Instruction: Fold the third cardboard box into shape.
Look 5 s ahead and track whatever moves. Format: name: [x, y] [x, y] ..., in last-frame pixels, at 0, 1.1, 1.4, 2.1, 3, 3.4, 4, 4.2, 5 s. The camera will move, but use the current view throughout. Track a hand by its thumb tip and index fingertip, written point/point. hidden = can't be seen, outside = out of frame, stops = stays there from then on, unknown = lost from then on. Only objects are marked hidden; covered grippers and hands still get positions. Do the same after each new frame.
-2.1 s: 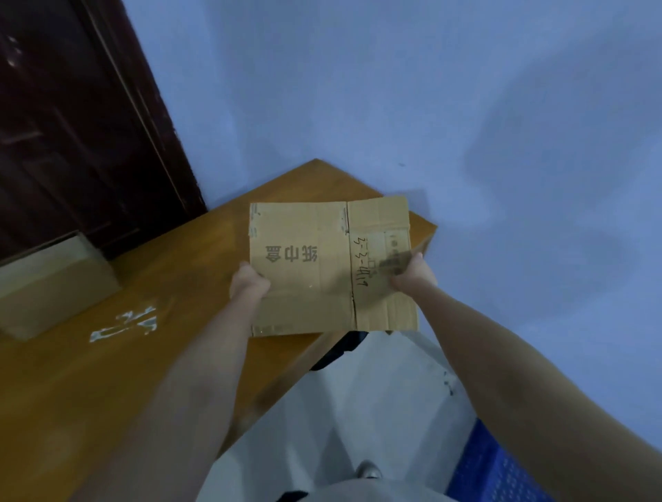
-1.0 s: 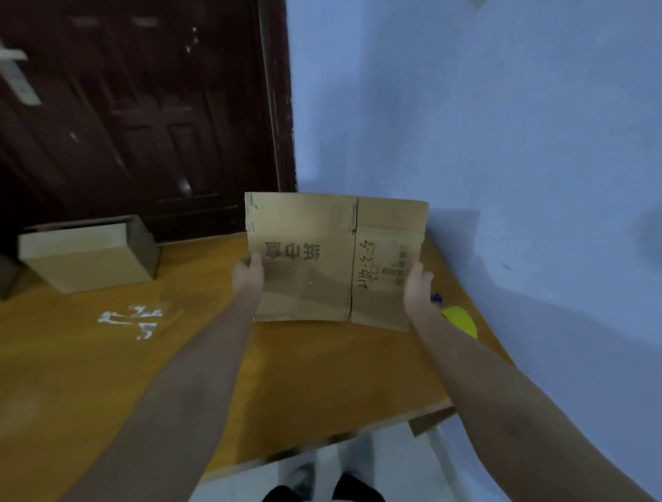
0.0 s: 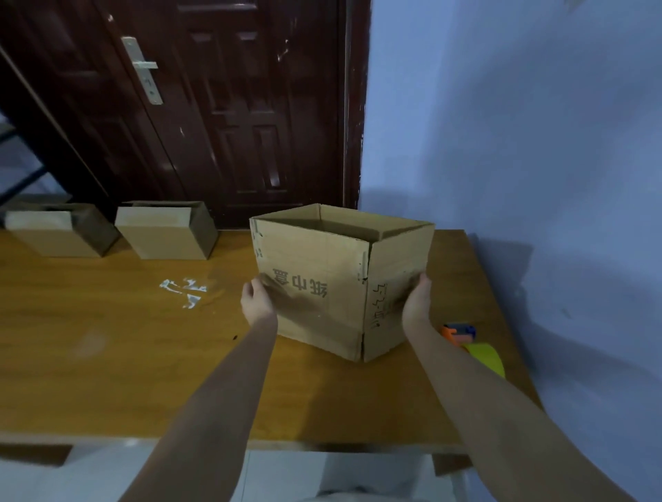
left hand: [253, 280]/[254, 280] [271, 250]/[284, 252] [275, 258]/[282, 256] [300, 258]/[292, 248] [298, 268]/[294, 266] [278, 271]/[279, 256] [288, 270]/[277, 248] [291, 272]/[265, 221] [297, 262]/[302, 252]
right hand: [421, 270]/[408, 275] [418, 251]/[399, 255] [412, 253]/[400, 260] [406, 249]/[403, 255] [398, 273]/[404, 263] [410, 277]/[406, 261] [394, 276]/[409, 248] [393, 279]/[413, 224] [394, 260]/[398, 254]

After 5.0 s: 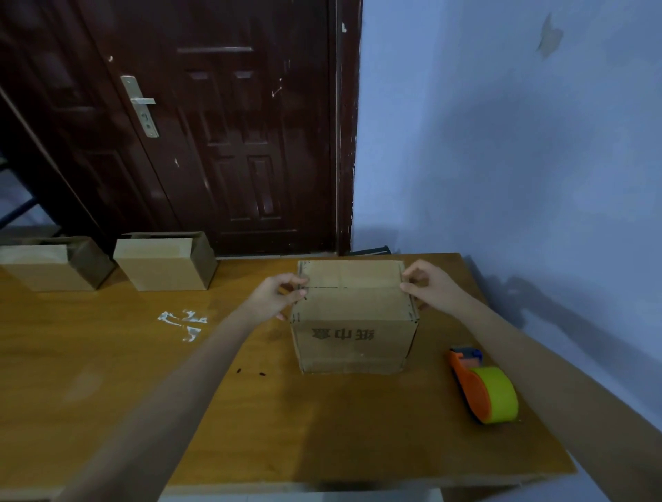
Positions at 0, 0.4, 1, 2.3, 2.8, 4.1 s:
brown cardboard box with printed characters: [353, 316] [352, 314] [351, 303] [357, 327] [352, 350] [356, 351]
left hand: [304, 291]/[309, 280] [305, 286]/[291, 286] [305, 282]/[297, 280] unknown
right hand: [400, 286]/[404, 279] [398, 289]/[410, 291] [398, 285]/[402, 277] [395, 390]/[406, 352] [413, 403]/[405, 375] [399, 333]/[407, 317]

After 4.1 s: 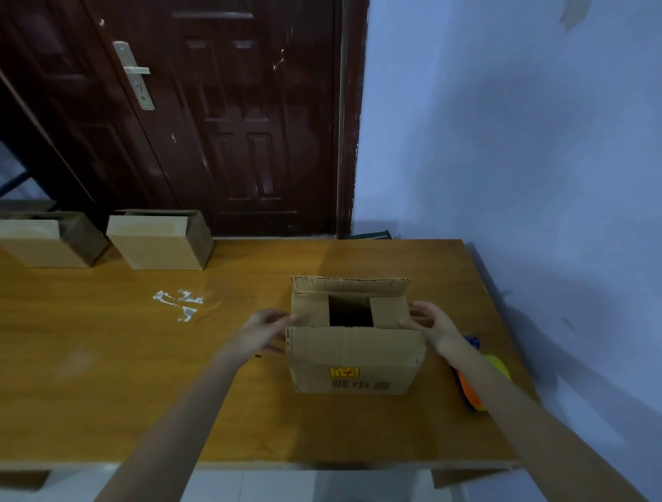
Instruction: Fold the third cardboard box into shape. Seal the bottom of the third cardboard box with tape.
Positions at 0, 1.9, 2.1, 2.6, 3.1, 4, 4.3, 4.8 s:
blue and orange tape dispenser with yellow roll: [480, 377] [480, 377] [480, 377] [489, 353] [502, 315] [409, 283] [382, 279] [377, 258]
left hand: [297, 315]/[292, 316] [306, 326]/[311, 312] unknown
right hand: [398, 319]/[407, 304] [445, 329]/[450, 305] unknown

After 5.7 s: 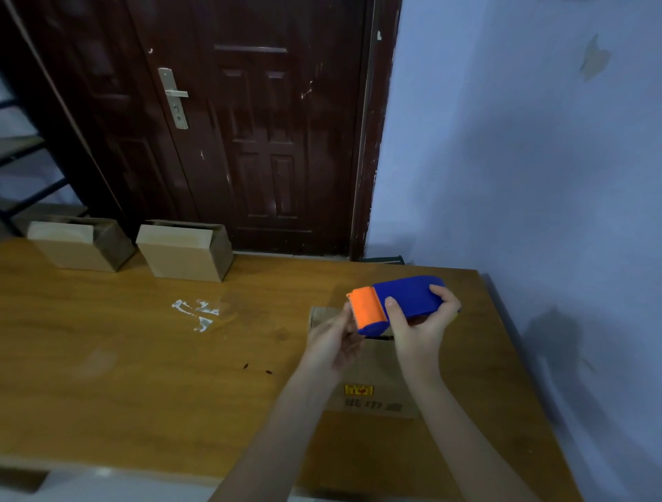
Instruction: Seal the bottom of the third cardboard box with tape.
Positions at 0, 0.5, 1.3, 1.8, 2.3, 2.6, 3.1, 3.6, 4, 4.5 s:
blue and orange tape dispenser with yellow roll: [401, 303] [384, 309] [382, 307] [392, 317] [421, 319] [413, 317] [405, 320] [405, 323] [406, 324] [412, 327]
left hand: [353, 306]/[361, 318] [325, 308]/[329, 316] [309, 298]/[309, 325] [296, 306]/[291, 328] [293, 304]/[284, 322] [294, 306]/[285, 323] [294, 321]/[286, 334] [303, 328]/[298, 337] [294, 326]/[288, 313] [359, 354]/[337, 320]
right hand: [387, 303]/[428, 285] [370, 301]/[411, 287] [366, 304]/[407, 287] [383, 309]/[425, 294] [390, 323]/[428, 301] [380, 323]/[409, 301] [374, 329]/[396, 310] [372, 332]/[391, 315] [372, 331]/[391, 315] [381, 330]/[407, 310]

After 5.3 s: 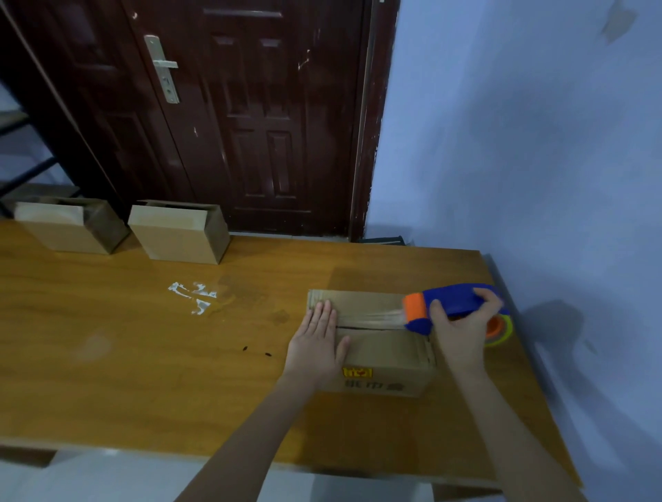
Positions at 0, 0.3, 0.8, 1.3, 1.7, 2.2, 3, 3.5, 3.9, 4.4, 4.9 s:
brown cardboard box with printed characters: [369, 344] [374, 345] [365, 345] [360, 341] [353, 344] stops
blue and orange tape dispenser with yellow roll: [457, 311] [479, 319] [464, 315] [454, 313] [448, 312] [457, 319] [485, 331] [470, 335] [472, 328] [458, 320] [493, 320]
left hand: [351, 334]/[334, 301] [356, 335]/[342, 301] [348, 338]/[337, 300] [391, 348]/[375, 309] [377, 342]/[362, 309] [411, 348]/[394, 311] [408, 348]/[398, 313] [416, 343]/[403, 309] [439, 354]/[422, 313] [433, 354]/[416, 312] [442, 352]/[419, 309]
right hand: [434, 303]/[469, 287] [448, 318]/[483, 298] [430, 320]/[456, 299] [417, 319]/[439, 298] [415, 316]/[442, 294] [434, 315]/[470, 298] [464, 325]/[498, 310] [450, 331]/[484, 318] [443, 322]/[472, 303] [421, 330]/[434, 296] [452, 309]/[475, 289]

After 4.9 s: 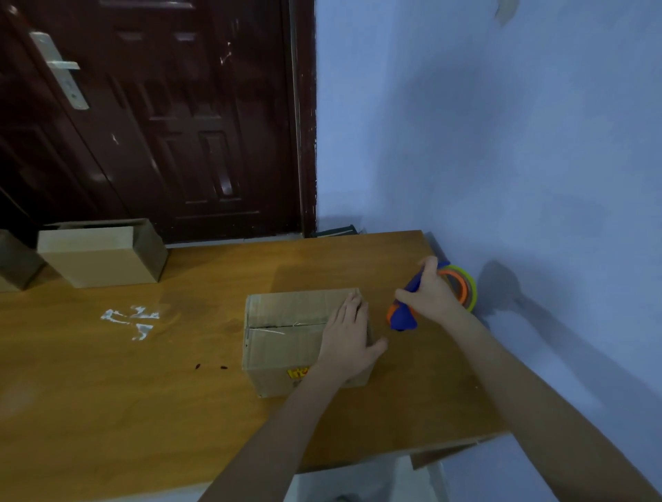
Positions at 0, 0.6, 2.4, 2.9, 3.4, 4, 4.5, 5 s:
brown cardboard box with printed characters: [307, 341] [307, 340] [307, 340] [308, 340] [310, 341] [307, 341] [308, 340] [317, 326]
blue and orange tape dispenser with yellow roll: [434, 294] [435, 332] hidden [438, 367] stops
left hand: [389, 334]/[366, 296] [407, 309]/[412, 306] unknown
right hand: [396, 290]/[414, 268] [415, 292]/[442, 295] unknown

